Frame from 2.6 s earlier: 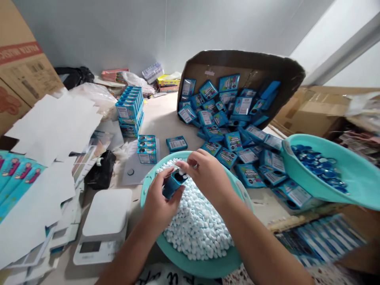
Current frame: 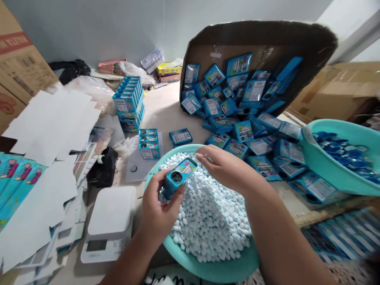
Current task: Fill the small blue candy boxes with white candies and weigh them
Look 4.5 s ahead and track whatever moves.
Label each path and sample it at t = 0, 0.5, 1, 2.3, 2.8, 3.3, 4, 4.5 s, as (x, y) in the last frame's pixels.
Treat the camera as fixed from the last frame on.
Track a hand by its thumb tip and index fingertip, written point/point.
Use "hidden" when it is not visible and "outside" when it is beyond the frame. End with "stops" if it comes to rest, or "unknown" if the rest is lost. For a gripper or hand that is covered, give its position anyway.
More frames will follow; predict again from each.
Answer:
small blue candy box: (179, 177) (175, 175) (176, 176) (186, 189) (184, 189) (184, 189) (179, 186) (177, 182)
handful of white candies: hidden hidden hidden (196, 168) (193, 175) (186, 178) (174, 184) hidden
left hand: (181, 186)/(171, 170) (177, 183)/(165, 169) (179, 184)/(168, 170) (185, 196)/(187, 173) (184, 194)/(186, 174) (184, 194)/(186, 175) (183, 191)/(180, 174) (182, 187)/(175, 170)

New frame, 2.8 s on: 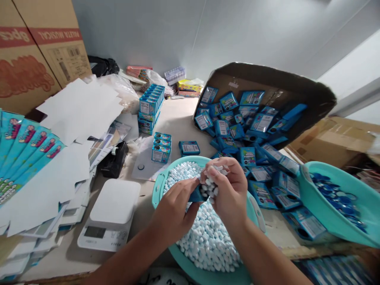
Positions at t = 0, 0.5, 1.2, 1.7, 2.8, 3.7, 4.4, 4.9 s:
small blue candy box: (198, 193) (198, 193) (192, 190) (190, 186) (187, 188) (181, 175) (186, 181) (191, 187)
handful of white candies: (213, 181) (209, 181) (203, 184) hidden hidden hidden hidden hidden
left hand: (196, 198)/(203, 180) (196, 198)/(202, 181) (194, 195)/(196, 179) (194, 191)/(190, 175) (192, 192)/(191, 176) (182, 178)/(171, 166) (190, 186)/(184, 171) (197, 194)/(195, 177)
right hand: (209, 166)/(215, 168) (222, 172)/(220, 179) (226, 184)/(209, 178) (205, 170)/(202, 177) (200, 184)/(180, 174) (189, 195)/(190, 179) (203, 169)/(200, 166) (198, 166)/(197, 156)

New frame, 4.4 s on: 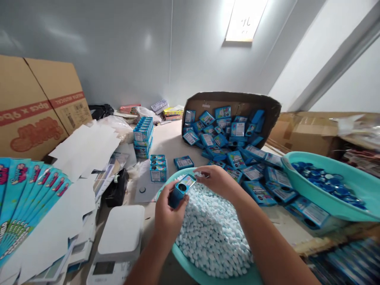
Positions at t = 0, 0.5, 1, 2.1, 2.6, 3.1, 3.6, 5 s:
small blue candy box: (181, 191) (187, 196) (186, 199) (190, 198) (192, 196) (188, 197) (186, 199) (191, 196)
left hand: (185, 194)/(178, 182) (193, 200)/(188, 186) (192, 200)/(188, 186) (194, 201)/(187, 188) (194, 200)/(187, 188) (192, 199)/(186, 186) (191, 199)/(186, 185) (193, 202)/(184, 183)
right hand: (194, 177)/(192, 176) (185, 173)/(184, 167) (182, 176)/(183, 176) (197, 169)/(189, 181) (195, 170)/(200, 181) (194, 180)/(193, 188) (183, 185)/(186, 189) (198, 175)/(199, 176)

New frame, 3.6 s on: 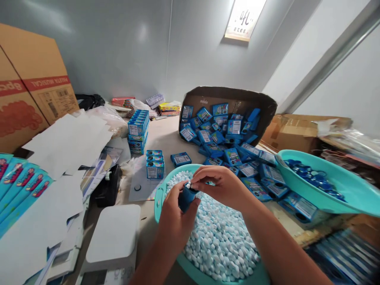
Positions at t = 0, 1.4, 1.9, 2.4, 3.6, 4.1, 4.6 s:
right hand: (189, 183)/(191, 187) (199, 171)/(199, 172) (186, 175)/(186, 171) (186, 191)/(187, 189) (191, 171)/(192, 166) (192, 170)/(193, 170) (194, 169)/(195, 172)

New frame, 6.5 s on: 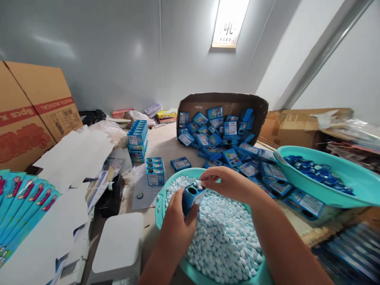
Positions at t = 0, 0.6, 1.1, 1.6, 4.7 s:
small blue candy box: (192, 199) (192, 198) (192, 199) (191, 199) (128, 221)
left hand: (193, 204)/(186, 188) (193, 204)/(188, 188) (194, 203)/(188, 187) (194, 204)/(191, 188) (74, 207)/(81, 198)
right hand: (200, 182)/(201, 184) (197, 183)/(198, 188) (192, 185)/(191, 188) (190, 184)/(189, 186) (174, 209)/(179, 201)

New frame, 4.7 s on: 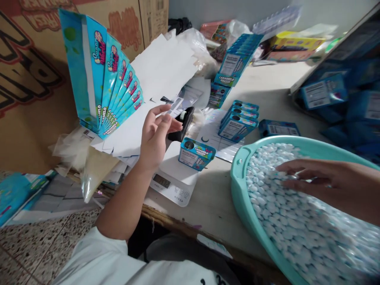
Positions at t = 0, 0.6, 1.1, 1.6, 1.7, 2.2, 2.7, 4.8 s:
left hand: (168, 111)/(171, 108) (174, 117)/(173, 114) (180, 122)/(176, 116) (172, 121)/(173, 114) (173, 122)/(174, 116) (178, 124)/(180, 123) (173, 120)/(175, 119) (183, 125)/(181, 122)
right hand: (277, 179)/(273, 174) (299, 168)/(295, 171) (262, 135)/(263, 137) (185, 142)/(179, 146) (183, 144)/(179, 147) (189, 147)/(177, 149) (188, 147)/(173, 147) (255, 182)/(265, 183)

